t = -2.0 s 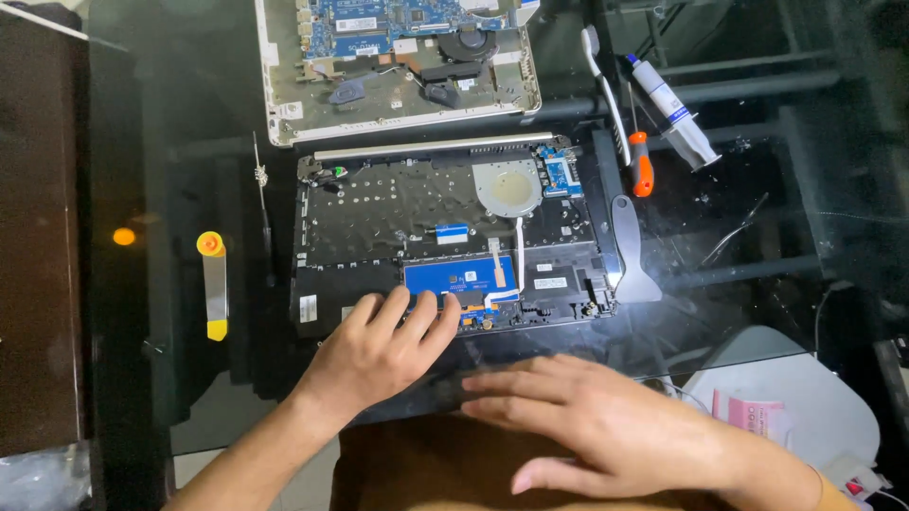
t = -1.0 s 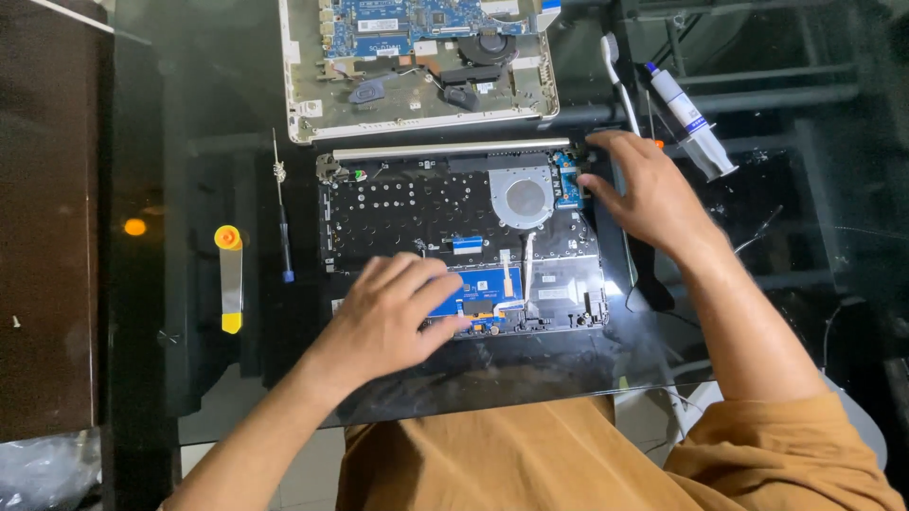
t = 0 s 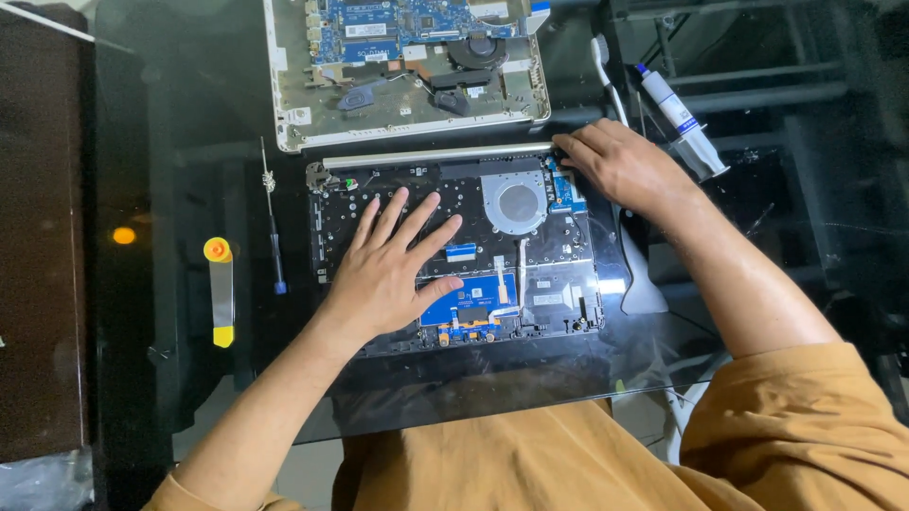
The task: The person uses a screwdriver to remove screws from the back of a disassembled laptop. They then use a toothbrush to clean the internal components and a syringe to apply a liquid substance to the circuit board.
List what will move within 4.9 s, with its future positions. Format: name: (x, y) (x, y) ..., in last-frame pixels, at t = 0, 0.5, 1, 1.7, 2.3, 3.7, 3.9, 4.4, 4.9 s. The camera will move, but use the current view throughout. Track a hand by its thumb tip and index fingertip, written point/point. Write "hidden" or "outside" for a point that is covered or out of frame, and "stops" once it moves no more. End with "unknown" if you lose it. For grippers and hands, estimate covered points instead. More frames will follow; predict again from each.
left hand: (463, 282)/(460, 222) (460, 282)/(460, 222) (396, 267)/(363, 232) (395, 276)/(362, 241) (396, 274)/(361, 239) (392, 284)/(362, 242) stops
right hand: (560, 160)/(563, 145) (562, 142)/(558, 146) (466, 159)/(461, 137) (304, 201)/(313, 171) (306, 185)/(314, 170) (553, 223)/(589, 188) (544, 219)/(586, 183) (553, 217)/(583, 191) (543, 227)/(584, 210)

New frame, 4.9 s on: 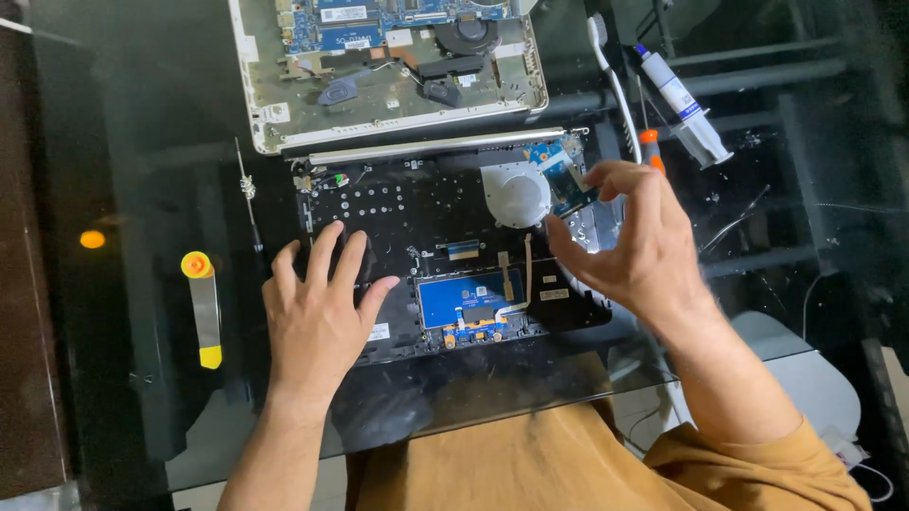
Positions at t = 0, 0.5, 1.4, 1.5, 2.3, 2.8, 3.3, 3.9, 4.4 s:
small blue circuit board: (562, 180) (445, 57) (429, 58) stops
left hand: (394, 285)/(363, 243) (389, 283)/(354, 240) (392, 285)/(354, 241) (382, 273)/(351, 243) (313, 175)/(298, 183) (303, 176)/(284, 168) (307, 176)/(287, 167) (302, 172)/(283, 166) (273, 195)/(290, 183)
right hand: (556, 218)/(602, 199) (446, 87)/(471, 44) (473, 153)/(495, 103) (520, 173)/(526, 158) (524, 260)/(523, 238) (521, 262)/(525, 241) (519, 261)/(523, 241) (517, 260)/(524, 242) (395, 222)/(380, 202)

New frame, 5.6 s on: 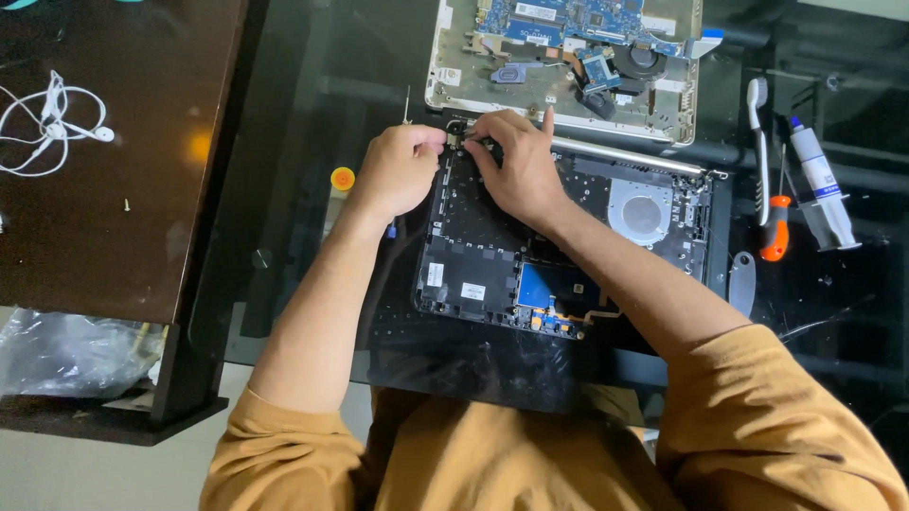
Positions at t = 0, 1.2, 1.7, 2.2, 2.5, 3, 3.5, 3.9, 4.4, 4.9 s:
thin screwdriver with blue-capped black handle: (393, 223) (393, 223) (393, 223) (393, 223) (393, 223) (395, 156) (430, 189) (442, 226) (463, 248) (526, 292)
small metal and green connector with cable: (466, 143) (475, 154) (564, 91) (553, 83) (559, 91) stops
left hand: (424, 144)/(444, 134) (432, 138)/(439, 132) (444, 137)/(433, 123) (433, 127)/(419, 114) (400, 161)/(376, 156) (406, 159)/(389, 186) (424, 194)/(418, 186) (448, 224)/(412, 192) (471, 243)/(457, 228) (547, 295)/(544, 290)
right hand: (470, 142)/(477, 143) (493, 151)/(493, 151) (577, 90)/(581, 89) (555, 93)/(573, 72) (613, 136)/(603, 125) (740, 207)/(713, 202) (606, 367)/(595, 258) (586, 347)/(564, 284) (589, 348)/(564, 291) (590, 347)/(570, 289)

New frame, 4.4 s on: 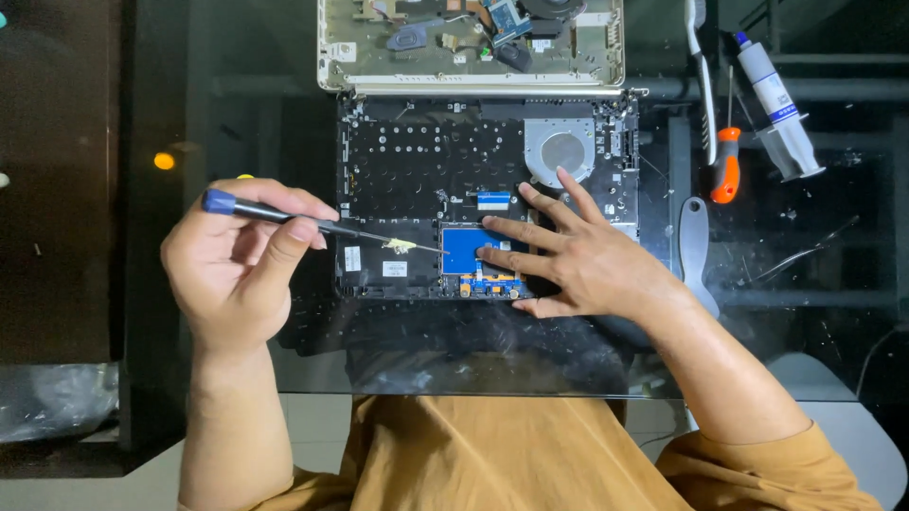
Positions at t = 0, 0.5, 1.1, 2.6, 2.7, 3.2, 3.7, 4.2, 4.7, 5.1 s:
thin screwdriver with blue-capped black handle: (327, 227) (408, 270) (412, 276) hidden hidden hidden hidden hidden hidden hidden
left hand: (311, 219)/(297, 207) (411, 262)/(411, 257) (419, 267)/(419, 262) (447, 274)/(421, 312) (452, 275)/(432, 306) (487, 275)/(464, 313) (472, 271)/(440, 306) (416, 296)/(391, 262) (464, 315)/(544, 207) (476, 291)/(463, 228)
right hand: (515, 310)/(480, 254) (514, 310)/(484, 252) (515, 311)/(489, 253) (517, 318)/(500, 262) (518, 319)/(501, 266) (523, 322)/(515, 270) (505, 326)/(504, 267) (487, 300)/(480, 279) (498, 293)/(493, 296) (500, 290)/(484, 302)

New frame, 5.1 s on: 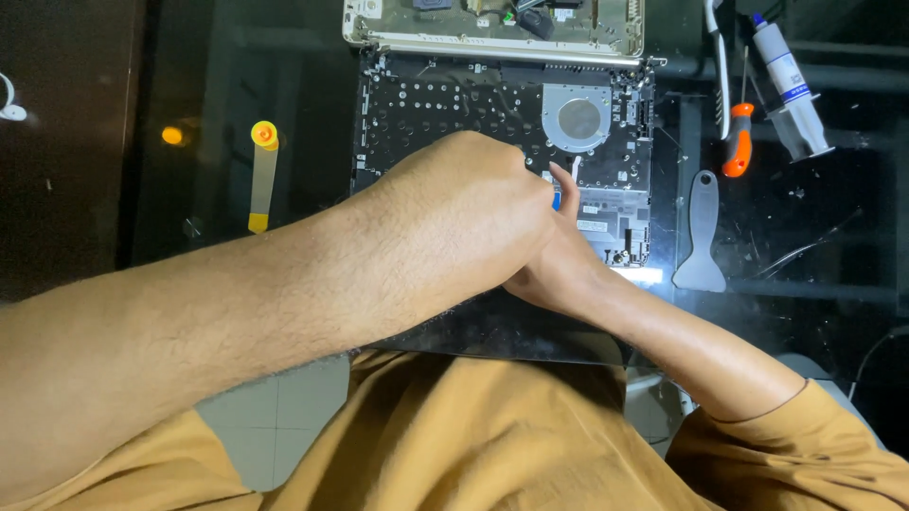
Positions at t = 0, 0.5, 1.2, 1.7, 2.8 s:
thin screwdriver with blue-capped black handle: hidden hidden (378, 184) (388, 201) (420, 227)
left hand: (491, 240)/(482, 177) (487, 202)/(474, 238) (359, 197)/(332, 191) (363, 219)/(353, 213) (403, 223)/(399, 226)
right hand: (514, 246)/(496, 258) (520, 234)/(480, 224) (558, 186)/(561, 183) (629, 10)/(634, 6) (576, 267)/(556, 217)

